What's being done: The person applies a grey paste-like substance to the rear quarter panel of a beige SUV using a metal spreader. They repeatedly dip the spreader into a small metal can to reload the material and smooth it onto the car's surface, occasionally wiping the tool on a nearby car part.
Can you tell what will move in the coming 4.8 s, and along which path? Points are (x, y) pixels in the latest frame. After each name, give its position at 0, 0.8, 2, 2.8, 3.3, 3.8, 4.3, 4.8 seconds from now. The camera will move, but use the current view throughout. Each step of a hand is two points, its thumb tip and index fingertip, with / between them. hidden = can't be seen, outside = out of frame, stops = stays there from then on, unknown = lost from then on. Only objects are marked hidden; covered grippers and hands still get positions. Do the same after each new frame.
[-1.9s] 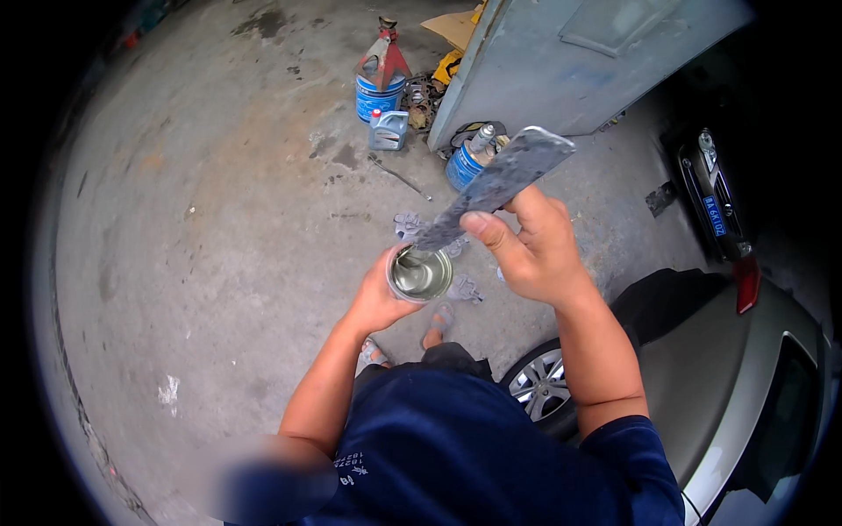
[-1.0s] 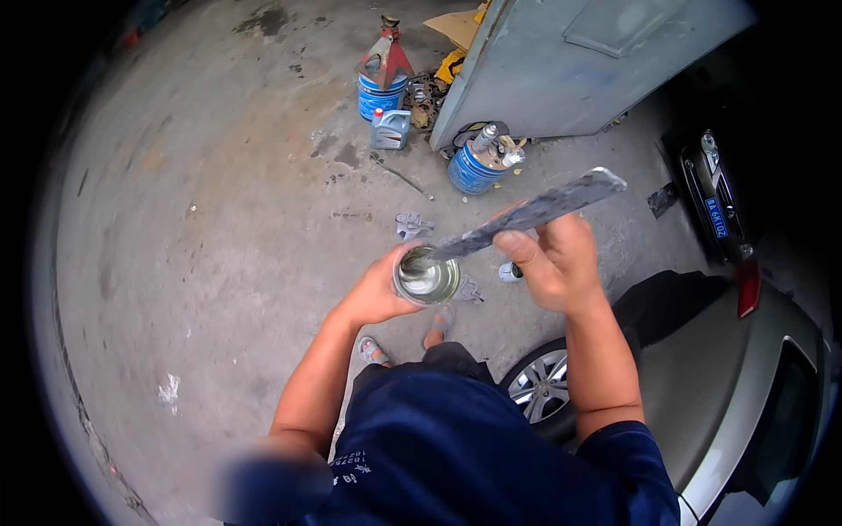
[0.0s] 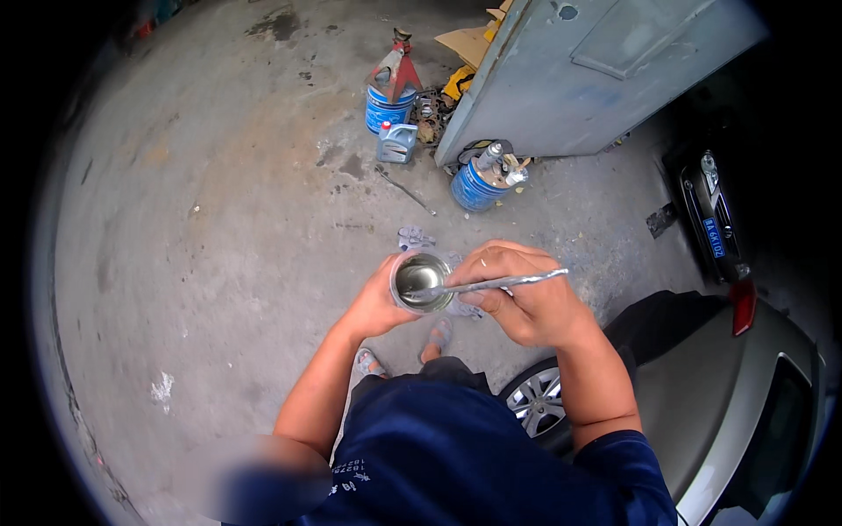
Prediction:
clear plastic cup of paint: (421, 281) (427, 288) (397, 287) (391, 271) (467, 304) (569, 354) (629, 409) (636, 456)
paint-crusted metal stirring stick: (489, 284) (563, 241) (466, 200) (494, 221) (585, 301) (666, 352) (699, 453) (683, 513)
left hand: (427, 313)/(422, 255) (433, 319)/(428, 262) (406, 318)/(389, 256) (404, 294)/(373, 248) (468, 333)/(471, 277) (563, 377)/(581, 337) (616, 425)/(638, 405) (621, 461)/(647, 454)
right hand: (492, 273)/(495, 260) (526, 265)/(526, 252) (491, 211)/(491, 179) (471, 240)/(480, 224) (574, 305)/(576, 298) (660, 367)/(663, 359) (698, 447)/(698, 450) (687, 517)/(684, 519)

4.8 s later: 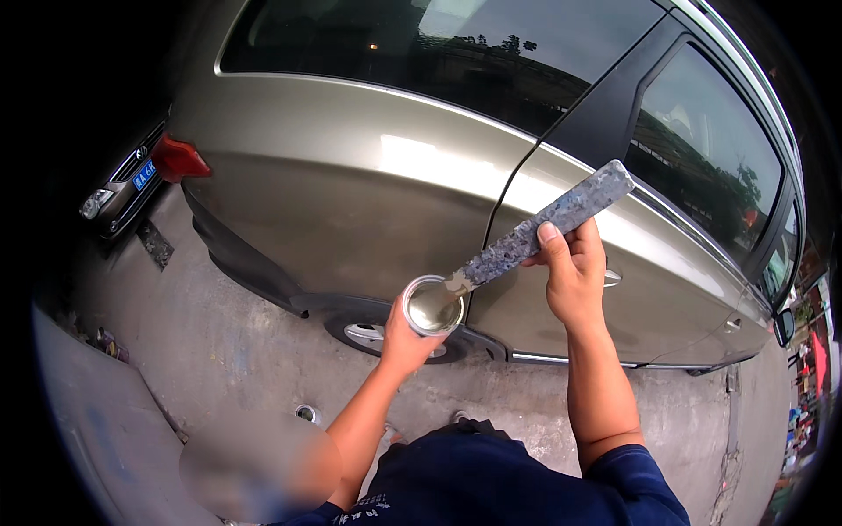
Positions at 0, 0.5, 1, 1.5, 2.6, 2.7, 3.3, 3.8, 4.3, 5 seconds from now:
clear plastic cup of paint: (433, 305) (471, 282) (480, 282) (472, 332) (493, 353) (486, 352) (481, 331) (486, 356) (484, 329) (471, 279)
paint-crusted metal stirring stick: (533, 234) (582, 228) (573, 206) (580, 289) (530, 306) (550, 321) (533, 273) (585, 289) (573, 260) (572, 256)
left hand: (449, 327)/(424, 284) (484, 305)/(461, 258) (494, 310)/(475, 263) (469, 365)/(485, 315) (492, 384)/(496, 327) (491, 382)/(493, 327) (494, 361)/(480, 311) (486, 386)/(494, 330) (497, 354)/(480, 306) (490, 299)/(456, 260)
right hand: (541, 227)/(540, 218) (596, 223)/(594, 212) (569, 212)/(570, 206) (581, 292)/(576, 283) (541, 306)/(545, 298) (563, 308)/(563, 301) (530, 300)/(536, 287) (569, 296)/(566, 285) (573, 267)/(578, 263) (630, 248)/(626, 247)

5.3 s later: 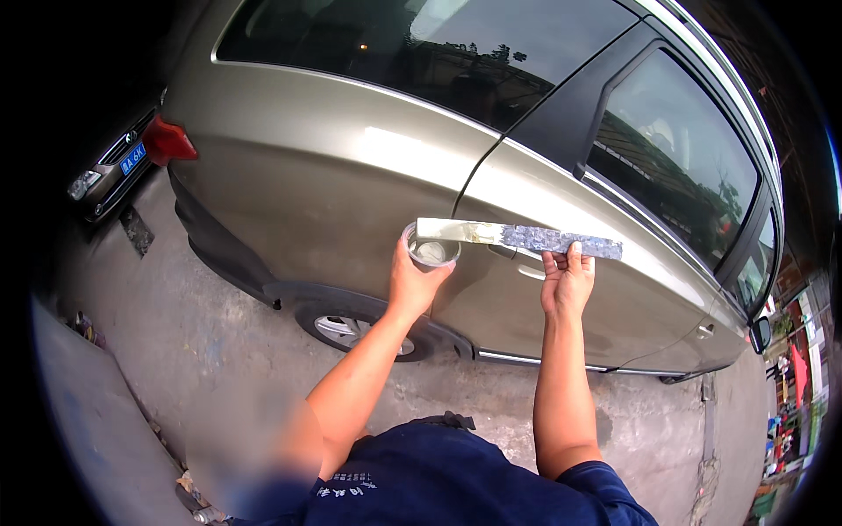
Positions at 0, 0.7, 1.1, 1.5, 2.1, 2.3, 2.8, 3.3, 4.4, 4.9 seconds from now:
clear plastic cup of paint: (432, 247) (430, 239) (430, 240) (427, 256) (437, 253) (433, 236) (427, 229) (427, 234) (447, 253) (438, 239)
paint-crusted metal stirring stick: (520, 237) (514, 232) (516, 232) (541, 205) (554, 204) (554, 200) (546, 194) (544, 195) (541, 239) (526, 230)
left hand: (448, 263)/(416, 229) (446, 253)/(411, 219) (449, 256)/(417, 221) (448, 274)/(414, 240) (464, 264)/(420, 241) (458, 248)/(415, 228) (452, 240)/(406, 223) (453, 244)/(408, 225) (461, 277)/(440, 235) (455, 260)/(428, 221)
right hand: (577, 244)/(573, 242) (571, 242)/(568, 240) (575, 237)/(571, 236) (547, 204)/(545, 199) (578, 193)/(573, 188) (581, 191)/(576, 185) (576, 188)/(572, 184) (580, 189)/(575, 183) (590, 229)/(590, 225) (584, 232)/(580, 226)

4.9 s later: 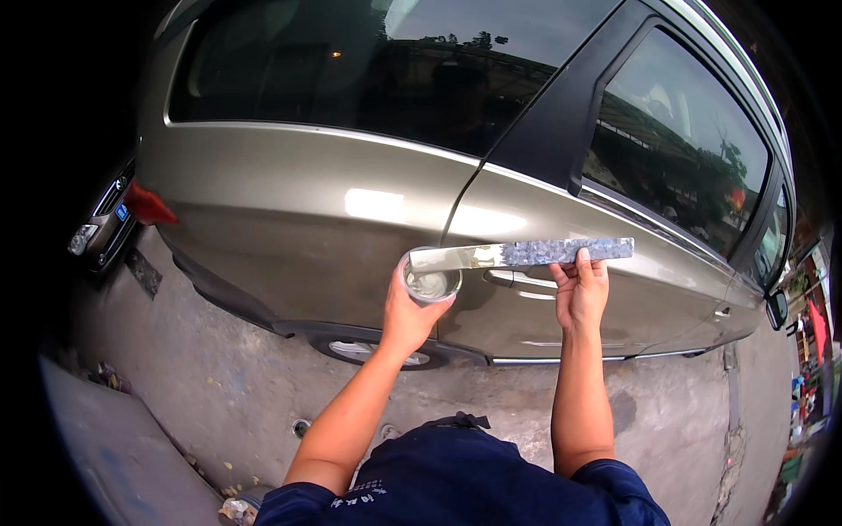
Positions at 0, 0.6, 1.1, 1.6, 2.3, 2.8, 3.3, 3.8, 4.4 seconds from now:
clear plastic cup of paint: (430, 276) (432, 277) (424, 277) (422, 306) (406, 284) (392, 285) (389, 285) (388, 294) (368, 347)
paint-crusted metal stirring stick: (522, 254) (518, 255) (517, 253) (513, 267) (527, 229) (544, 228) (542, 228) (536, 236) (400, 304)
left hand: (450, 297)/(417, 258) (449, 295)/(412, 255) (442, 296)/(406, 256) (437, 326)/(408, 287) (434, 294)/(395, 272) (420, 291)/(382, 273) (418, 288)/(376, 273) (419, 297)/(376, 283) (392, 349)/(348, 341)
right hand: (585, 250)/(581, 243) (582, 252)/(578, 241) (583, 251)/(579, 241) (534, 256)/(534, 247) (544, 215)/(539, 214) (555, 222)/(547, 217) (554, 223)/(545, 220) (550, 227)/(540, 223) (405, 302)/(400, 290)

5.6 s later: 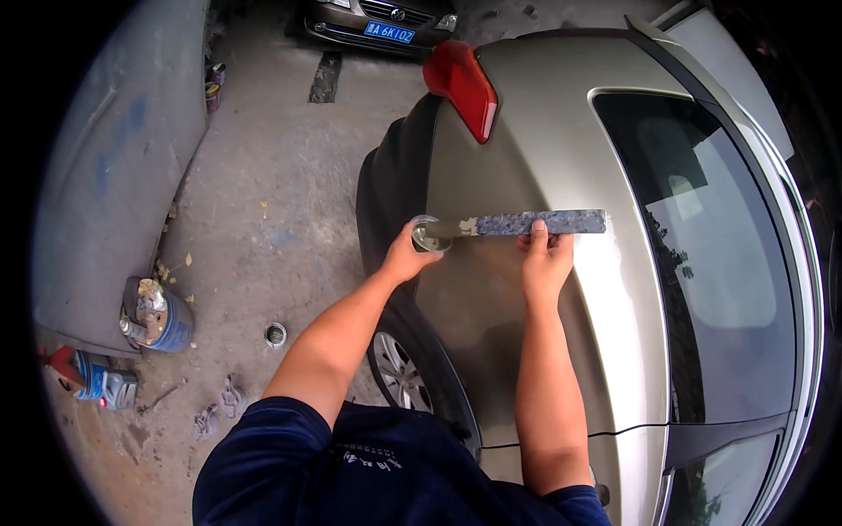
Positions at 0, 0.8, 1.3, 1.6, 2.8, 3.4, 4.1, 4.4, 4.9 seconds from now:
clear plastic cup of paint: (429, 235) (429, 234) (380, 351) (322, 418) outside outside outside stops
paint-crusted metal stirring stick: (516, 225) (514, 223) (373, 275) (265, 335) outside outside outside outside hidden
paint can with grey pouring lid: (243, 462) (243, 462) (243, 462) (243, 462) (235, 462) (266, 460) outside hidden hidden
left hand: (440, 255)/(423, 221) (436, 256)/(422, 217) (394, 372)/(373, 331) (346, 436)/(296, 406) (237, 524)/outside outside outside outside outside
right hand: (540, 222)/(540, 225) (544, 217)/(545, 216) (390, 293)/(398, 275) (324, 313)/(319, 308) (266, 467)/(269, 458) (270, 437)/(281, 427) outside/(219, 499) unknown

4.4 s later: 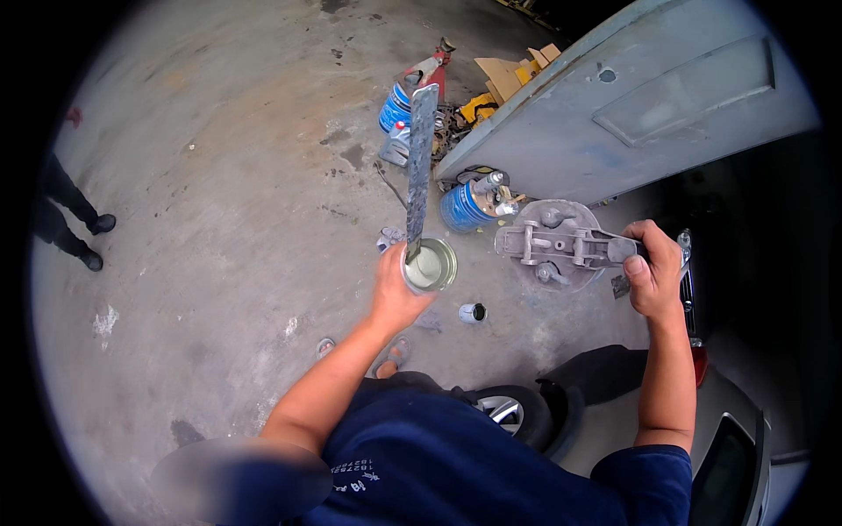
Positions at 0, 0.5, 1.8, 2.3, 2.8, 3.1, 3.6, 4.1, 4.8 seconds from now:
clear plastic cup of paint: (428, 266) (463, 280) (470, 273) (470, 269) (417, 287) (329, 319) (308, 286) (413, 272) (494, 291)
paint-crusted metal stirring stick: (420, 174) (479, 180) (494, 169) (490, 169) (393, 217) (252, 305) (268, 279) (358, 209) (622, 294)
paint can with grey pouring lid: (554, 246) (554, 270) (548, 271) (549, 266) (504, 265) (417, 283) (373, 269) stops
left hand: (430, 289)/(408, 243) (464, 303)/(446, 254) (467, 301)/(455, 247) (467, 296)/(454, 244) (423, 307)/(404, 267) (348, 327)/(318, 300) (324, 291)/(293, 271) (418, 290)/(407, 250) (491, 314)/(502, 268)
right hand: (620, 258)/(626, 242) (608, 269)/(620, 253) (605, 266)/(617, 252) (582, 276)/(614, 246) (558, 241)/(552, 259) (441, 282)/(435, 291) (376, 299)/(376, 300) (459, 230)/(457, 221) (598, 289)/(601, 293)

